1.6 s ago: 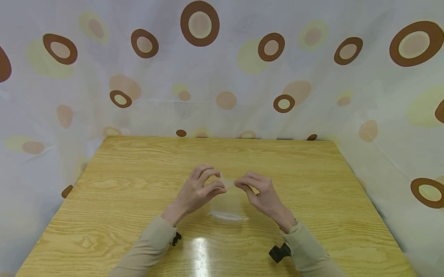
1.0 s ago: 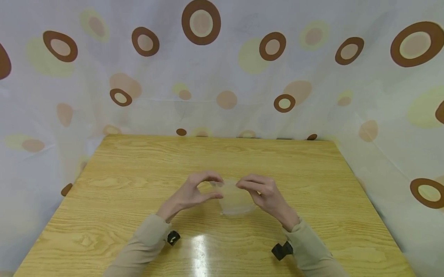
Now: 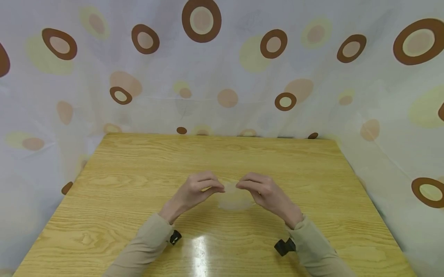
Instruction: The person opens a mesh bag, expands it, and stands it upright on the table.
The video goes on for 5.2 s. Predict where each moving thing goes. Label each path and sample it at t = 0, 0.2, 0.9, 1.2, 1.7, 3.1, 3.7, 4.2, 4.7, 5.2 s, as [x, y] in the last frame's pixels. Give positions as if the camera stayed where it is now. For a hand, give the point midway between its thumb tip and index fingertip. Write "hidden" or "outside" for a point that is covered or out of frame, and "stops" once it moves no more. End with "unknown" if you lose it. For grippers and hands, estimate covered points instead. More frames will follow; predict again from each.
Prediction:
sheer white mesh drawstring bag: [233, 196] [232, 195] [229, 194] [227, 203] [229, 203] [224, 204] [233, 199] [231, 199] [224, 194] [233, 188]
left hand: [228, 189] [229, 188] [228, 180] [229, 182] [230, 182] [233, 178] [233, 177] [230, 175] [229, 170] [228, 169]
right hand: [244, 186] [244, 186] [241, 181] [242, 183] [240, 182] [236, 176] [243, 174] [242, 176] [241, 173] [240, 172]

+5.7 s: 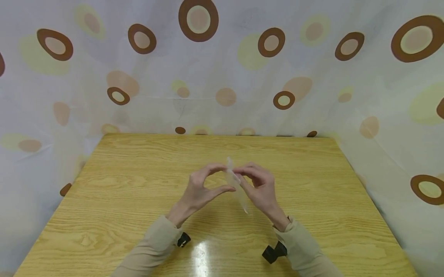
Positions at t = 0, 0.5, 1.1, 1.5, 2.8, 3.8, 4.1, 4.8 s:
sheer white mesh drawstring bag: [237, 186] [231, 188] [229, 189] [228, 193] [236, 190] [235, 190] [230, 197] [236, 201]
left hand: [234, 177] [231, 174] [229, 175] [230, 177] [233, 179] [230, 182] [231, 180] [235, 188]
right hand: [239, 173] [242, 171] [245, 173] [246, 173] [245, 175] [243, 177] [241, 178] [244, 181]

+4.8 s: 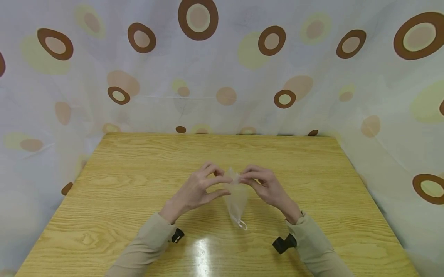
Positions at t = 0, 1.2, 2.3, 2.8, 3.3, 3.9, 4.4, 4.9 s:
left hand: [235, 187] [230, 179] [232, 187] [229, 184] [232, 184] [232, 188] [230, 185] [230, 184]

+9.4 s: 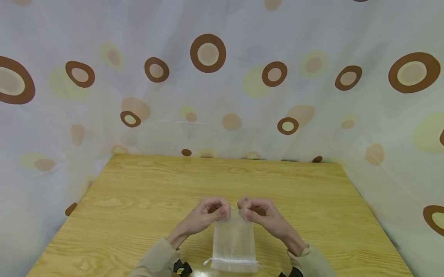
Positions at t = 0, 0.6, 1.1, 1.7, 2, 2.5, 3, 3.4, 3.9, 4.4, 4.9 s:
sheer white mesh drawstring bag: [234, 241] [237, 240] [236, 237] [238, 226] [239, 222] [235, 211] [235, 206] [235, 204] stops
left hand: [233, 210] [232, 213] [233, 206] [226, 199] [227, 197] [227, 193] [227, 196] stops
right hand: [250, 212] [251, 214] [254, 209] [253, 205] [254, 204] [249, 201] [246, 202] [247, 205] [246, 206] [248, 203] [246, 200]

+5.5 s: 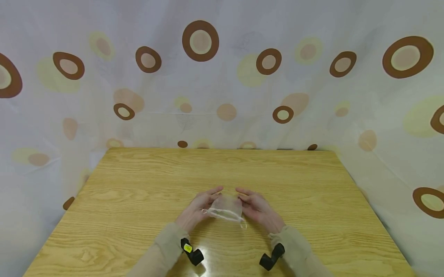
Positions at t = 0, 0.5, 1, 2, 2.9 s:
sheer white mesh drawstring bag: [227, 208] [223, 204] [236, 194] [231, 190] [232, 193]

